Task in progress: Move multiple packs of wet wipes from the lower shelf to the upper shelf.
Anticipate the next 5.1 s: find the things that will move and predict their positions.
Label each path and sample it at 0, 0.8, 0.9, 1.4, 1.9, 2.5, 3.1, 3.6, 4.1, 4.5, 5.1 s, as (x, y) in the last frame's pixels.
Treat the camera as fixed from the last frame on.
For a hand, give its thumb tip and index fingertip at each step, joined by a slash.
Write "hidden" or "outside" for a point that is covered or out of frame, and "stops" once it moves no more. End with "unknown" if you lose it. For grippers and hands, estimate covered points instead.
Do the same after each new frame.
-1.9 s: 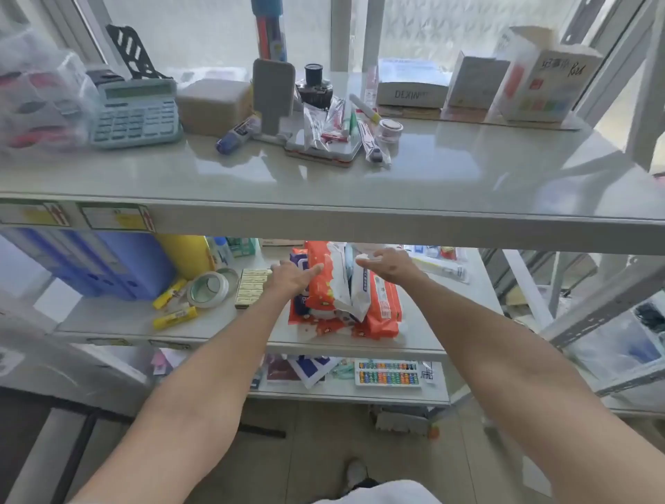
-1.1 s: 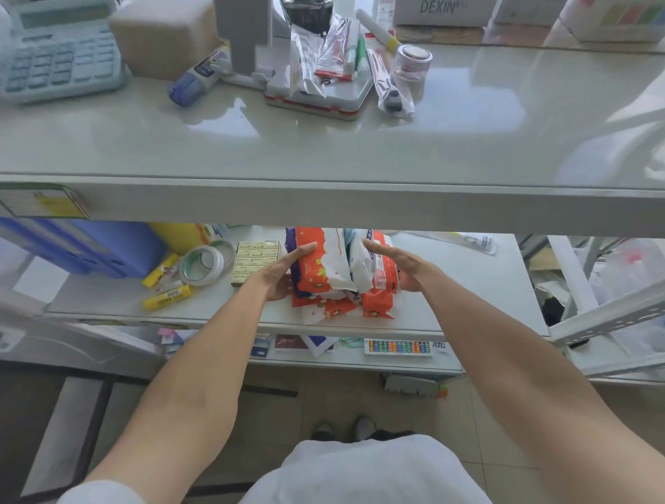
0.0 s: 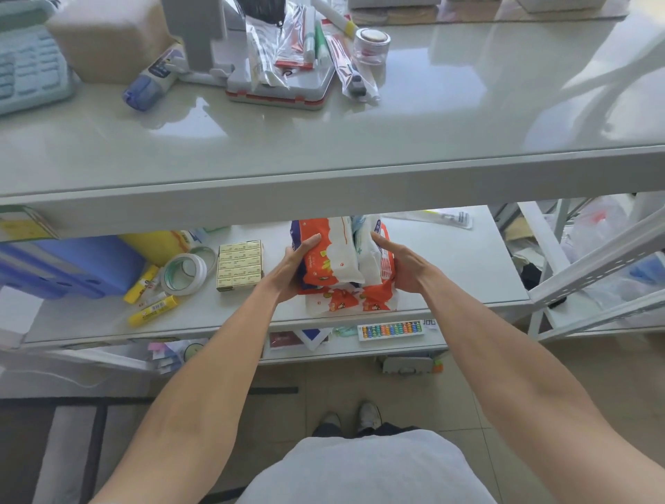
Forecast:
orange and white wet wipes pack: (329, 253) (408, 257) (427, 267) (649, 397) outside outside outside outside outside outside outside
orange and white wet wipes pack: (382, 260) (460, 311) (479, 329) outside outside outside outside outside outside outside outside
purple and white wet wipes pack: (368, 253) (448, 287) (468, 303) outside outside outside outside outside outside outside outside
purple and white wet wipes pack: (296, 244) (374, 249) (393, 258) (611, 359) outside outside outside outside outside outside outside
left hand: (326, 238)/(323, 244) (403, 260)/(403, 261) (422, 272)/(420, 270) (631, 396)/(619, 378) outside outside outside outside outside outside outside
right hand: (367, 238)/(358, 248) (453, 278)/(438, 277) (475, 293)/(457, 292) outside outside outside outside outside outside outside outside

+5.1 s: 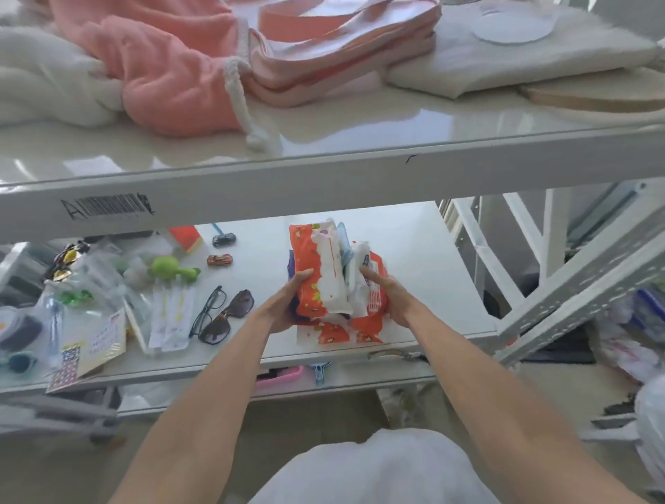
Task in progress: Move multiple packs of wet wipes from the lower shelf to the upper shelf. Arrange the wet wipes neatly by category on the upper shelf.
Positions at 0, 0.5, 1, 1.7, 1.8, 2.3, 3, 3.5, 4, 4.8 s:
orange and white wet wipes pack: (318, 269) (309, 270) (302, 284) (289, 284) (288, 283) (287, 277) stops
orange and white wet wipes pack: (375, 288) (375, 278) (383, 269) (355, 263) (358, 265) (377, 275) (383, 268) (383, 268) (383, 268) (373, 263)
purple and white wet wipes pack: (357, 279) (352, 276) (362, 267) (331, 280) (329, 284) (328, 278) (328, 268) stops
purple and white wet wipes pack: (292, 272) (284, 275) hidden hidden hidden hidden (295, 321) stops
small light blue wipes packet: hidden (337, 235) (346, 231) (346, 231) (346, 231) (346, 231) (344, 231) (396, 224) (430, 275) (439, 270)
left hand: (317, 271)/(318, 280) (315, 271)/(306, 271) (301, 290)/(309, 289) (308, 284)/(270, 281) (307, 282)/(267, 277) (334, 286)/(298, 260) (365, 278)/(357, 254) (371, 288)/(368, 262) (353, 280)/(352, 259) (339, 241)/(334, 238)
right hand: (356, 267)/(355, 272) (352, 261)/(367, 277) (354, 258)/(388, 249) (333, 255)/(358, 240) (346, 262)/(365, 246) (371, 248)/(379, 248) (361, 234)/(359, 234) (393, 230)/(408, 225) (425, 287)/(444, 283) (349, 289)/(380, 263)

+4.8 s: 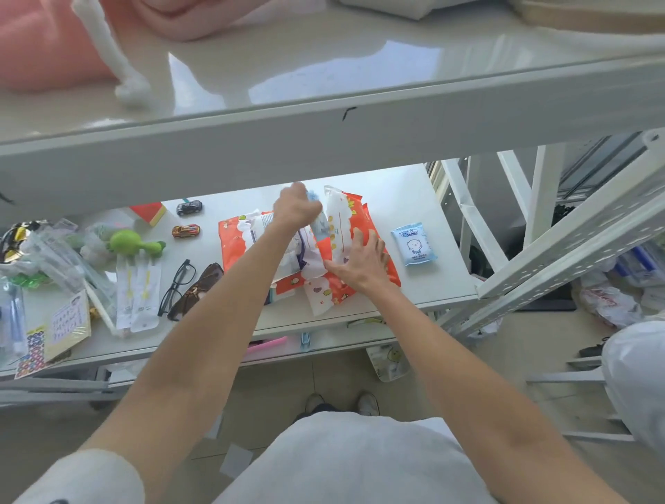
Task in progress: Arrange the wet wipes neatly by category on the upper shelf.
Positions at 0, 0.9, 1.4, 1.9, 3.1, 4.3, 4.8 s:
purple and white wet wipes pack: (291, 253) (291, 253) (291, 253) (291, 253) (375, 257) (361, 246) (364, 255)
purple and white wet wipes pack: (266, 296) (266, 296) (266, 296) (266, 296) (263, 292) (290, 299) (343, 282)
small light blue wipes packet: (317, 216) (423, 245) (420, 238) (421, 234) (416, 240) stops
left hand: (311, 207)/(306, 203) (413, 252)/(402, 245) (414, 233)/(415, 238) (414, 253)/(406, 230) (278, 284)/(250, 278) (293, 321)/(285, 306) (343, 285)/(340, 273)
right hand: (324, 259)/(358, 229) (428, 245)/(428, 239) (423, 245)/(428, 246) (422, 244)/(428, 247) (371, 284)/(387, 271) (336, 268)/(371, 228) (362, 254)/(363, 246)

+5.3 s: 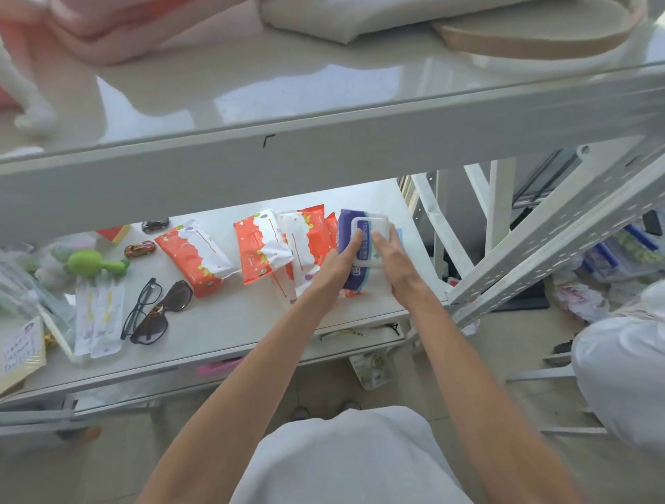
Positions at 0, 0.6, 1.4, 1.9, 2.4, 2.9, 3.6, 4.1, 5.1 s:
orange and white wet wipes pack: (262, 245) (262, 245) (257, 246) (212, 311) (155, 290) (162, 276) stops
orange and white wet wipes pack: (306, 241) (306, 241) (299, 249) (257, 264) (197, 310) (214, 305) (192, 298) (182, 300) (137, 322)
orange and white wet wipes pack: (331, 231) (331, 231) (331, 231) (331, 231) (331, 231) (331, 231) (333, 260) (327, 251) (289, 275)
purple and white wet wipes pack: (364, 241) (368, 187) (354, 200) stops
purple and white wet wipes pack: (355, 272) (367, 210) stops
left hand: (363, 232)/(368, 250) (366, 188)/(378, 195) (267, 250)/(253, 270) (238, 333)/(236, 326) (227, 273)/(223, 284) (258, 280)/(256, 291) (246, 276)/(221, 284) (258, 277)/(225, 289) (207, 256)/(178, 261)
right hand: (371, 229)/(371, 223) (381, 172)/(383, 176) (294, 269)/(324, 266) (281, 270)/(295, 272) (241, 305)/(259, 286) (286, 290)/(331, 265) (326, 266)/(340, 276) (327, 262)/(347, 265) (289, 285)/(322, 268)

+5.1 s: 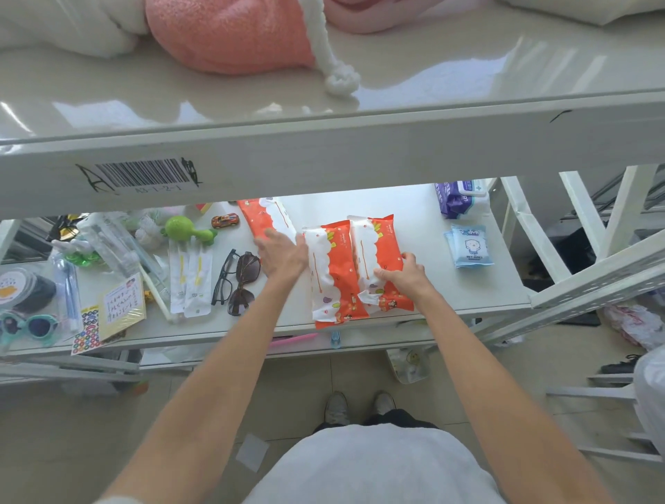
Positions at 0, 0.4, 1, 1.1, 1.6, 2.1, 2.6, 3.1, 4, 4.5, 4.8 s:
orange and white wet wipes pack: (265, 219) (283, 233) (274, 227) (267, 233) (304, 276) (326, 283) (326, 247) (334, 266) (337, 262) (342, 277) (353, 286)
orange and white wet wipes pack: (334, 272) (334, 272) (334, 272) (334, 272) (344, 305) (343, 308) (343, 308) (344, 311) (345, 315) (362, 337) (406, 354)
orange and white wet wipes pack: (378, 260) (377, 258) (377, 257) (381, 258) (381, 258) (377, 252) (378, 252) (378, 258) (385, 260) (394, 274) (409, 278)
left hand: (300, 233)/(269, 235) (284, 218)/(274, 224) (275, 192)/(264, 190) (268, 207)/(256, 206) (309, 264)/(301, 259) (327, 274)/(316, 277) (326, 244)/(321, 247) (331, 258)/(329, 254) (341, 250)/(334, 255) (350, 261)/(346, 264) (354, 273)/(354, 278)
right hand: (374, 270)/(402, 257) (373, 274)/(402, 272) (372, 273)/(402, 271) (370, 266)/(403, 252) (337, 310)/(340, 263) (371, 300)/(379, 258) (381, 269)/(378, 257) (384, 271)/(385, 252) (379, 242)/(389, 261) (376, 264)/(369, 268) (391, 265)/(379, 271)

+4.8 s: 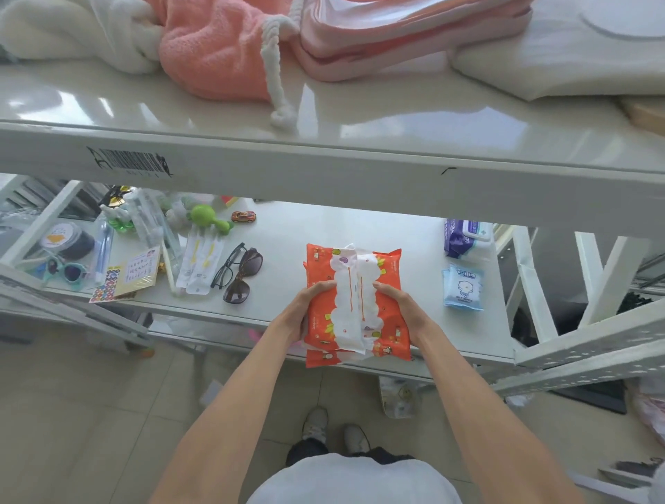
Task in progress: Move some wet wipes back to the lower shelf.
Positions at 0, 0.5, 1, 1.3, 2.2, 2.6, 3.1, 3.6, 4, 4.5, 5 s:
orange and white wet wipes pack: (334, 298) (250, 349) outside outside outside outside outside outside outside outside outside
orange and white wet wipes pack: (327, 357) (266, 425) outside outside outside outside outside outside outside outside outside
orange and white wet wipes pack: (382, 301) (305, 329) (98, 463) outside outside outside outside outside outside outside outside
left hand: (336, 286)/(340, 292) (247, 335)/(256, 329) outside outside outside outside outside outside outside outside outside
right hand: (372, 286)/(364, 291) (290, 322)/(288, 315) (92, 457)/(100, 456) outside outside outside outside outside outside outside outside

